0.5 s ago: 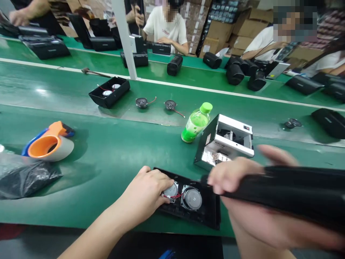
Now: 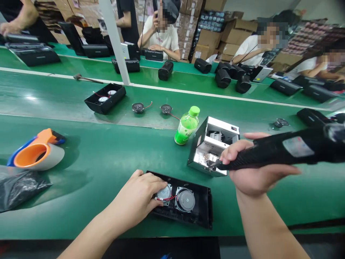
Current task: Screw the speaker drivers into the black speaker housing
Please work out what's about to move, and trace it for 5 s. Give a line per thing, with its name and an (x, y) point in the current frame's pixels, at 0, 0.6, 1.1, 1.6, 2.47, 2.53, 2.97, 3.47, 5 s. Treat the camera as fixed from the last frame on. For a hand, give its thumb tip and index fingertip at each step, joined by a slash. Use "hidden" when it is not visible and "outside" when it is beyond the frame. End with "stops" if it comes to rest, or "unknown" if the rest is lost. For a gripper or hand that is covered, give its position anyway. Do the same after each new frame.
black electric screwdriver: (280, 151) (213, 224) (188, 207) (173, 231) (334, 180) (335, 174) (295, 147) (215, 185) (203, 178)
black speaker housing with two drivers: (179, 199) (176, 199) (174, 199) (172, 200) (184, 202) (188, 204) (196, 210) (194, 209) (187, 206)
left hand: (160, 202)/(168, 188) (163, 204)/(166, 192) (164, 202)/(162, 194) (164, 203)/(162, 197) (164, 202)/(173, 189) (167, 204)/(177, 191) (178, 209)/(186, 204) (180, 222)/(182, 215) (176, 226)/(165, 178)
right hand: (317, 168)/(242, 137) (234, 228)/(209, 215) (225, 242)/(186, 189) (180, 232)/(161, 221) unknown

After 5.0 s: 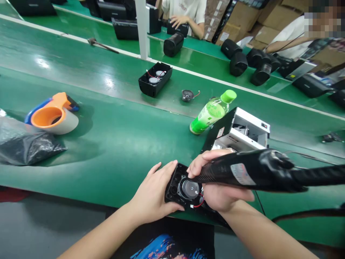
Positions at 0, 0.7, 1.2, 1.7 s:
black electric screwdriver: (245, 171) outside (288, 201) (230, 216)
left hand: (183, 209)/(179, 164) (178, 202)/(177, 163) (180, 208)/(177, 163) (186, 215)/(178, 161)

